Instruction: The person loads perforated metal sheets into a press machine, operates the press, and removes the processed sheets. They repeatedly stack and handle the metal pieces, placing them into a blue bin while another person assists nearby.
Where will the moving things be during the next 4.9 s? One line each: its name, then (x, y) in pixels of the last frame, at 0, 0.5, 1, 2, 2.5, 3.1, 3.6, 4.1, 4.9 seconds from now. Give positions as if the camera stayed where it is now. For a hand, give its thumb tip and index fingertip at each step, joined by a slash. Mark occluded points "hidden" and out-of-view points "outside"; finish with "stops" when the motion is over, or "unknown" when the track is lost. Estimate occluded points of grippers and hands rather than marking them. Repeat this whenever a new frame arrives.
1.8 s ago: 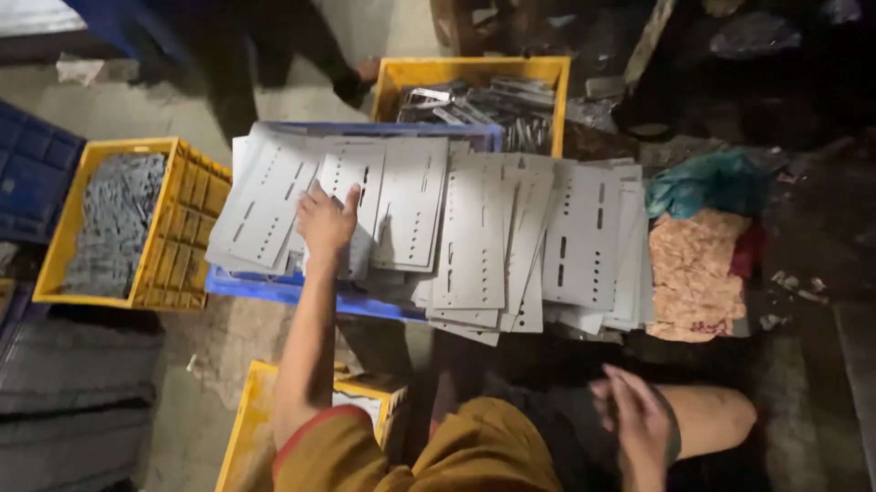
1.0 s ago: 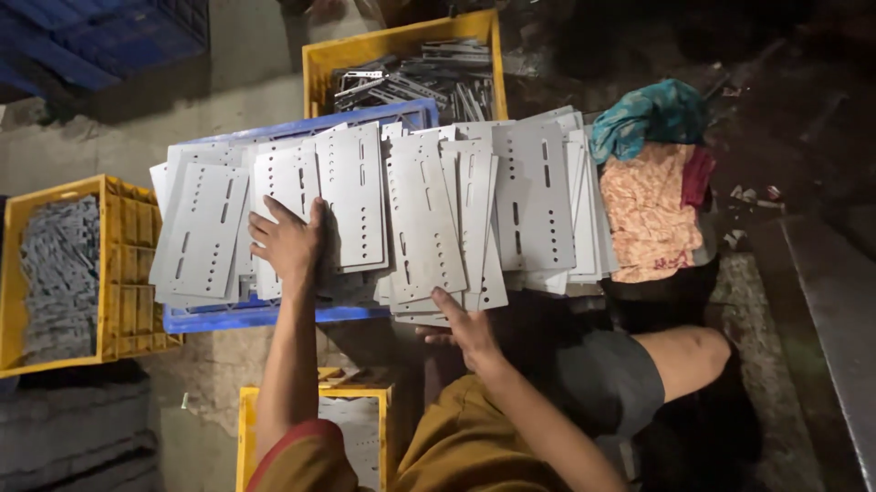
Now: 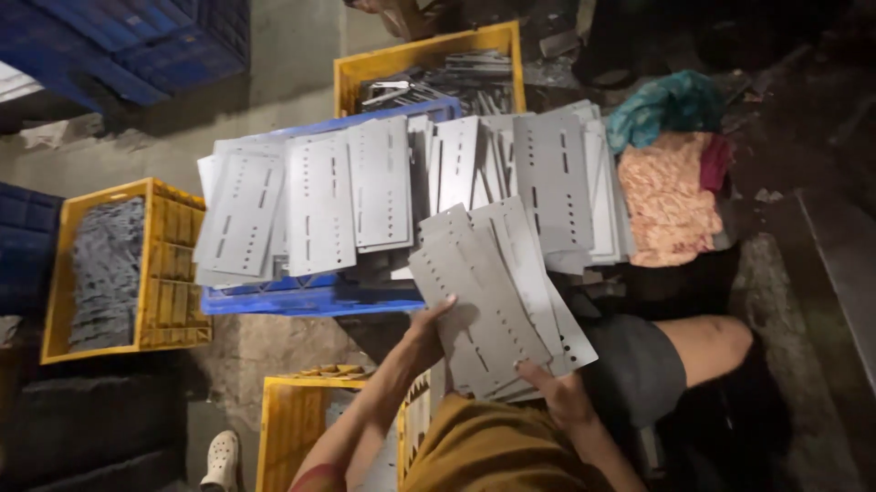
stack of wide perforated metal sheets: (495, 298) (699, 292) outside outside stops
second stack of wide perforated metal sheets: (345, 195) (345, 195) (345, 195) (401, 203) (400, 193) (389, 204) (390, 202) (404, 205) (403, 265)
left hand: (451, 297)/(471, 304) (679, 312)/(685, 299) outside (434, 214)/(383, 191) (392, 178)/(333, 176) (386, 197)/(335, 190) (370, 200)/(309, 195) (356, 209)/(341, 223) (354, 283)/(339, 268)
right hand: (531, 366)/(523, 358) (721, 401)/(749, 371) (802, 486)/(733, 437) (569, 326)/(557, 325) (593, 316)/(577, 310) (578, 309)/(566, 304) (584, 310)/(572, 303) (583, 304)/(572, 298) (570, 299)/(557, 297)

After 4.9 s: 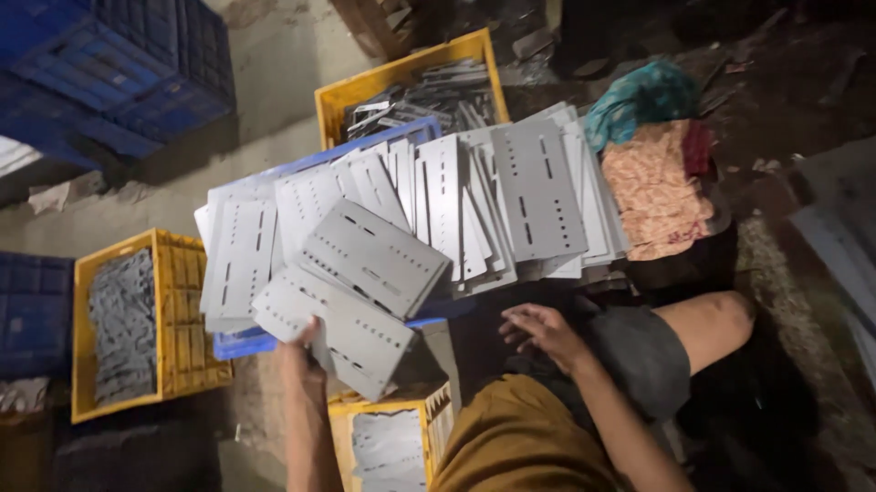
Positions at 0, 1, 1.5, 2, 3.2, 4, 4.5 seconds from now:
second stack of wide perforated metal sheets: (353, 298) (476, 340) (796, 487) outside outside hidden hidden
left hand: (314, 321)/(300, 308) (406, 322)/(428, 301) (594, 325)/(620, 302) (715, 383)/(735, 388) outside outside outside
right hand: (515, 318)/(505, 317) (500, 382)/(497, 354) (710, 466)/(716, 416) outside outside outside outside

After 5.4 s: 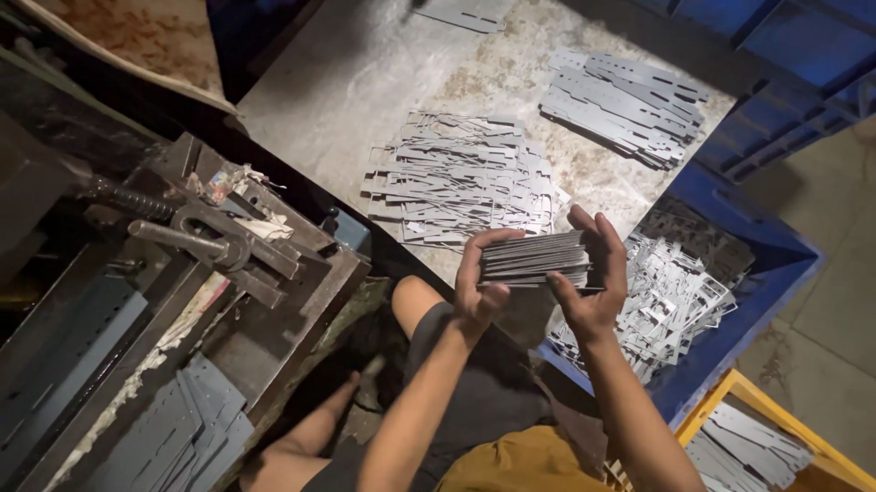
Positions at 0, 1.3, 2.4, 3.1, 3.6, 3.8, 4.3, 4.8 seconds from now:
second stack of wide perforated metal sheets: (537, 260) (535, 271) (461, 333) outside outside outside outside outside
left hand: (500, 283)/(506, 232) (543, 314)/(472, 221) (448, 373)/(448, 355) outside outside outside outside outside
right hand: (549, 272)/(597, 216) (541, 311)/(581, 219) (422, 326)/(435, 295) outside outside outside outside (335, 247)/(347, 275)

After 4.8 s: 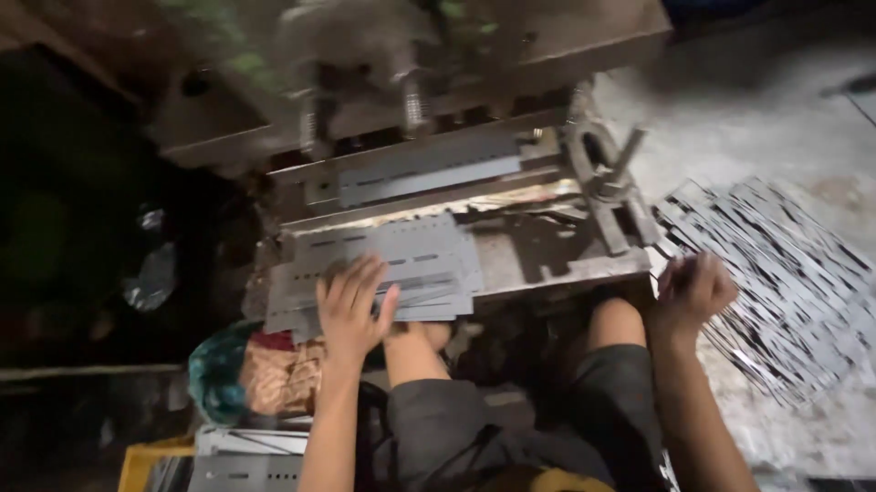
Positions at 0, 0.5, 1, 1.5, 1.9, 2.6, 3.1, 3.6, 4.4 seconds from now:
long metal tray with bent end: hidden hidden (655, 138) (737, 127) stops
bundle of narrow slotted metal strips: hidden hidden (615, 144) (641, 134) (606, 143) (614, 147) (632, 147) (765, 174) outside
left hand: (394, 287)/(382, 270) (499, 380)/(495, 380) (471, 373)/(469, 373) (473, 371)/(472, 372) (476, 372)/(473, 368) (472, 372)/(470, 369) (468, 373)/(469, 369) (466, 373)/(466, 361) (461, 363)/(462, 354)
right hand: (708, 252)/(684, 279) (597, 135)/(593, 129) (694, 130)/(691, 136) (716, 103)/(763, 39) (629, 171)/(593, 102) (638, 169)/(618, 116) (665, 178)/(655, 96) (798, 223)/(816, 168) outside

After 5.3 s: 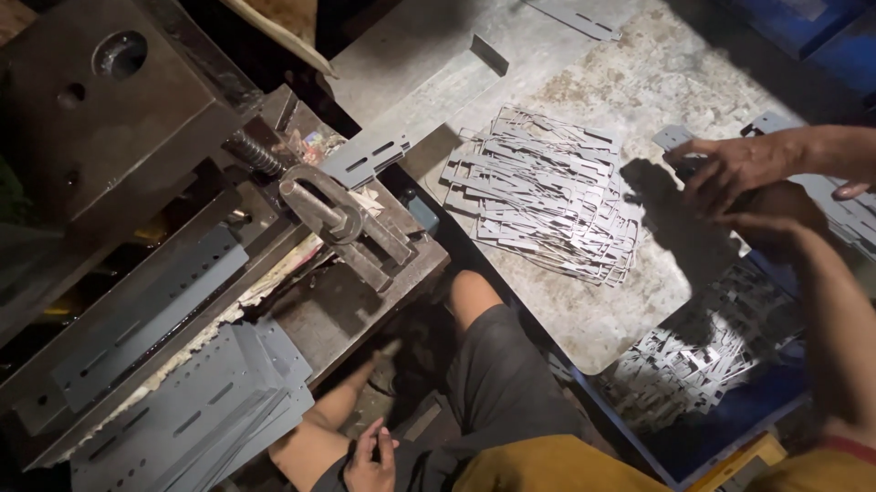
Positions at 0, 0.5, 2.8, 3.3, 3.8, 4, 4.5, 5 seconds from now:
long metal tray with bent end: (418, 116) (418, 116) (418, 116) (411, 135) (380, 145) (378, 149) (367, 150) (333, 158)
left hand: (383, 429)/(379, 418) (385, 433)/(381, 422) (377, 454)/(374, 436) (384, 458)/(381, 447) (397, 454)/(393, 443) (392, 452)/(387, 441) outside (7, 480)/(31, 468)

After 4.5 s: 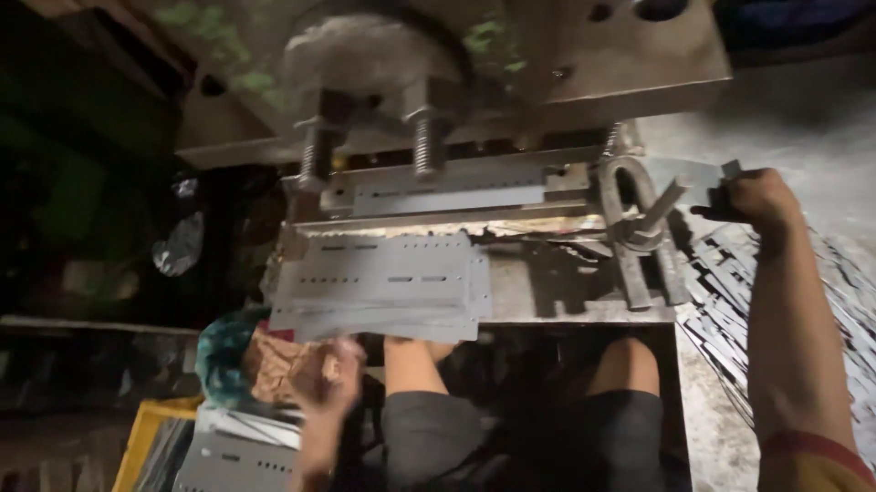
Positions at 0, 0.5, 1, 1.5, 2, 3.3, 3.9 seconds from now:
long metal tray with bent end: (677, 184) (642, 169) (664, 137) hidden hidden hidden hidden
second bundle of narrow slotted metal strips: hidden hidden hidden (304, 194) (292, 194) (301, 210) (198, 260)
left hand: (347, 348)/(346, 342) (280, 192)/(288, 196) (281, 183)/(287, 182) (302, 204)/(284, 160) (320, 219)/(316, 170) (318, 189)/(331, 176) (174, 297)/(169, 303)
right hand: (728, 181)/(719, 186) (656, 188)/(653, 172) (660, 136)/(649, 141) (716, 133)/(707, 141) (738, 118)/(727, 130) (693, 148)/(682, 152) (658, 181)/(644, 170)

